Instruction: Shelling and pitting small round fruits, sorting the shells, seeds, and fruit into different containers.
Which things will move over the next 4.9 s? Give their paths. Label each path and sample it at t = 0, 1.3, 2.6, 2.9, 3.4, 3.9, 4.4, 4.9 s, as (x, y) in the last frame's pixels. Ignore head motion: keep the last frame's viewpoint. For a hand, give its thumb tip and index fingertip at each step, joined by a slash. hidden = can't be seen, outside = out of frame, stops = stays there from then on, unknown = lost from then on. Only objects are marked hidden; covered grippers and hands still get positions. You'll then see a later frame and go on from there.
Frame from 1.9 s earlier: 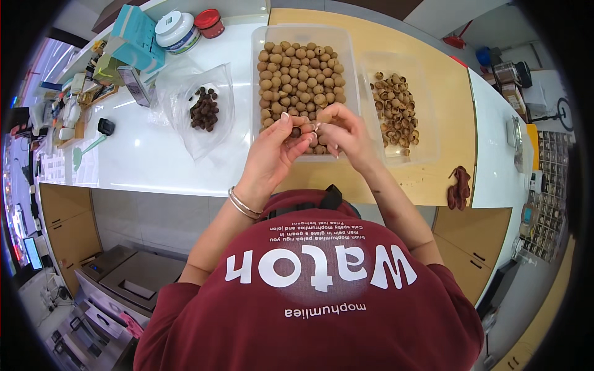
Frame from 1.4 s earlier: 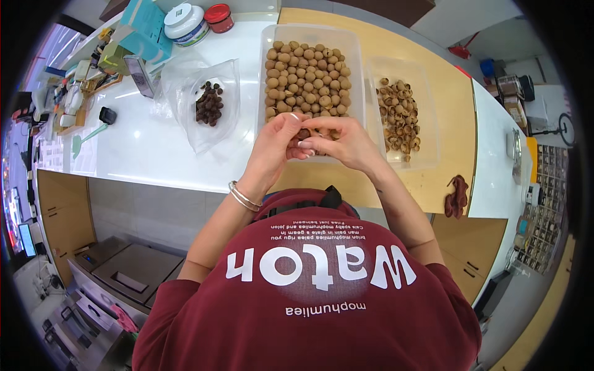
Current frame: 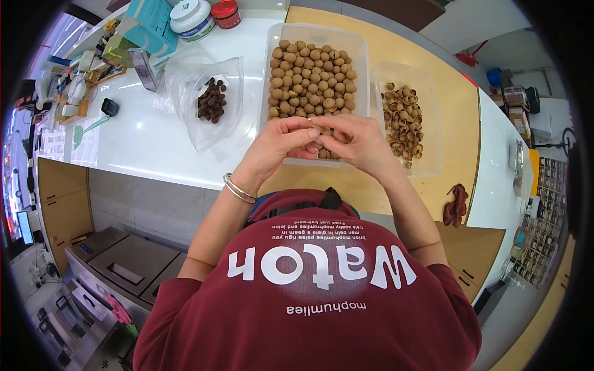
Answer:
dried longan fruit: (315, 134) (331, 152) (265, 129) (261, 129) (239, 134) hidden hidden hidden
dried longan fruit: hidden hidden hidden hidden hidden hidden (315, 108) (322, 119)
left hand: (311, 129)/(318, 128) (327, 164)/(331, 154) (257, 113)/(270, 114) (257, 109)/(269, 109) (234, 113)/(244, 112) (261, 107)/(275, 105) (302, 105)/(311, 108) (315, 115)/(318, 117)
right hand: (323, 139)/(316, 118) (338, 148)/(341, 145) (364, 150)/(361, 140) (341, 118)/(338, 113) (337, 112)/(334, 103) (332, 101)/(324, 96) (324, 121)/(317, 99) (324, 130)/(321, 105)

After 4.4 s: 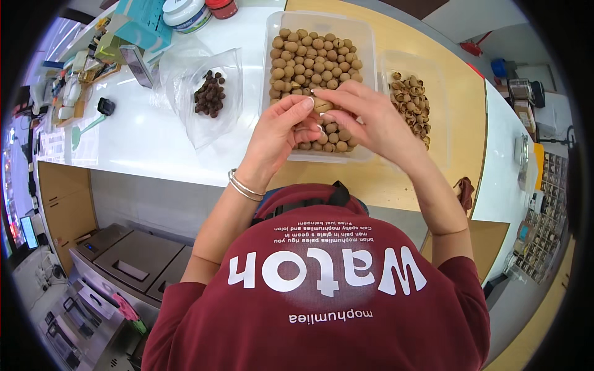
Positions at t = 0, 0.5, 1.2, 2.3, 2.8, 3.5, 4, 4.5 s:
dried longan fruit: (321, 105) (329, 116) (325, 115) (266, 123) hidden hidden hidden hidden
dried longan fruit: hidden hidden hidden hidden (313, 105) (319, 115) (307, 118) (315, 119)
left hand: (307, 101)/(316, 103) (321, 111)/(324, 113) (311, 110)/(320, 114) (257, 100)/(279, 102) (294, 106)/(303, 103) (310, 112)/(318, 117) (298, 104)/(311, 107) (310, 102)/(325, 103)
right hand: (331, 119)/(323, 96) (331, 127)/(328, 102) (331, 126)/(325, 103) (393, 104)/(398, 85) (325, 114)/(314, 95) (323, 126)/(315, 107) (321, 132)/(309, 107) (341, 130)/(322, 102)

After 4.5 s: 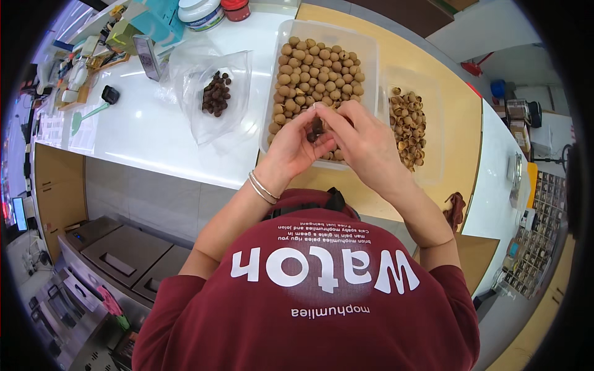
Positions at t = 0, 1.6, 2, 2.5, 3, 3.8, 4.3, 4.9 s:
dried longan fruit: hidden hidden hidden (316, 112) (318, 122) (319, 115) (314, 125) hidden
left hand: (312, 110)/(326, 112) (275, 110)/(290, 110) (279, 104)/(295, 105) (306, 108)/(313, 108) (310, 117)/(313, 116) (308, 112)/(316, 110) (305, 102)/(323, 112) (285, 103)/(299, 111)
right hand: (341, 138)/(325, 110) (330, 91)/(326, 85) (330, 94)/(331, 89) (326, 124)/(313, 100) (319, 134)/(311, 111) (346, 108)/(327, 103) (335, 132)/(325, 112) (337, 100)/(332, 94)

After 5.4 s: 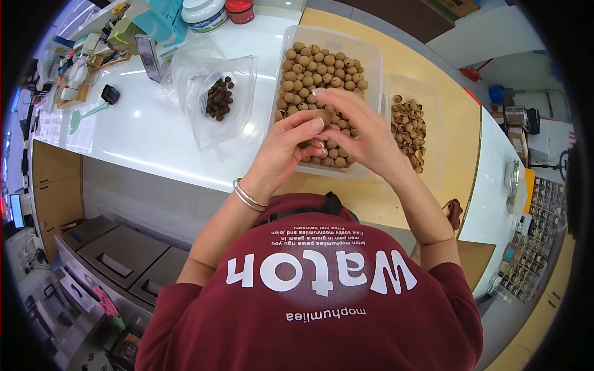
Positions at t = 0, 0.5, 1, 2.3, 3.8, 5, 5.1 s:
dried longan fruit: (322, 117) (324, 132) (325, 126) (325, 126) hidden hidden hidden
left hand: (316, 119)/(324, 117) (314, 131)/(322, 127) (311, 122)/(321, 128) (311, 123)/(319, 124) (243, 101)/(246, 94) (315, 124)/(319, 109) (317, 126)/(319, 109)
right hand: (330, 130)/(322, 102) (326, 140)/(320, 120) (325, 139)/(321, 115) (329, 135)/(322, 113) (329, 95)/(328, 88) (349, 120)/(338, 106) (348, 125)/(338, 109)

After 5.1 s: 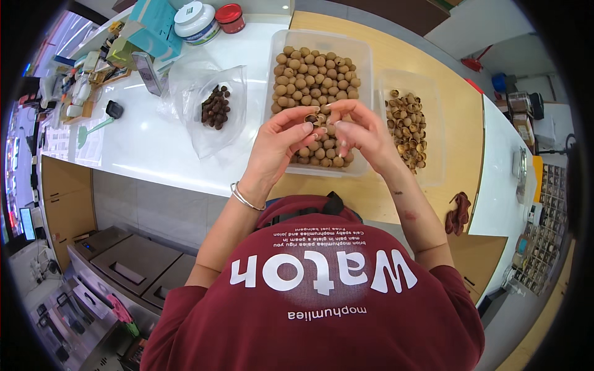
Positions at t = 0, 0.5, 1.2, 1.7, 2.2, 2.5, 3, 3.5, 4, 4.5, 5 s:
dried longan fruit: (316, 119) (312, 133) hidden hidden hidden hidden hidden hidden hidden hidden hidden
dried longan fruit: hidden hidden hidden (317, 117) (313, 121) (308, 120) (316, 125) (313, 130) (317, 121) (331, 128) hidden
left hand: (308, 127)/(311, 110) (297, 116)/(319, 113) (301, 126)/(308, 118) (303, 110)/(313, 110) (304, 118)/(310, 120) (298, 113)/(309, 117) (300, 111)/(317, 115) (306, 118)/(320, 124) (307, 120)/(313, 117) (323, 128)/(326, 124) (303, 116)/(313, 123)
right hand: (337, 124)/(328, 109) (326, 139)/(320, 119) (329, 84)/(330, 77) (319, 127)/(318, 107) (316, 132)/(312, 113) (327, 121)/(320, 108) (324, 136)/(317, 117) (328, 137)/(318, 119) (330, 132)/(321, 108) (342, 139)/(332, 117) (337, 105)/(331, 76)

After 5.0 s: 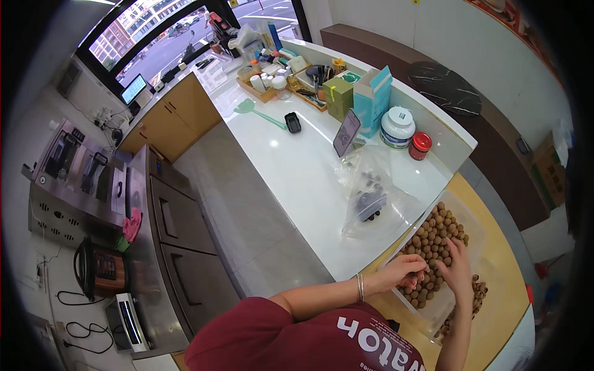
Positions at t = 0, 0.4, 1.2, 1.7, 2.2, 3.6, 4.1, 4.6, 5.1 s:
dried longan fruit: hidden hidden (429, 277) (427, 279) (427, 281) (431, 294) stops
left hand: (424, 263)/(425, 271) (425, 273)/(425, 280) (426, 274)/(427, 273) (424, 277)/(426, 273) (426, 275)/(429, 277) (428, 291)/(434, 290) stops
right hand: (441, 268)/(452, 246) (429, 282)/(434, 273) (427, 286)/(435, 271) (427, 285)/(433, 275) (460, 303)/(469, 293) (428, 302)/(436, 290) stops

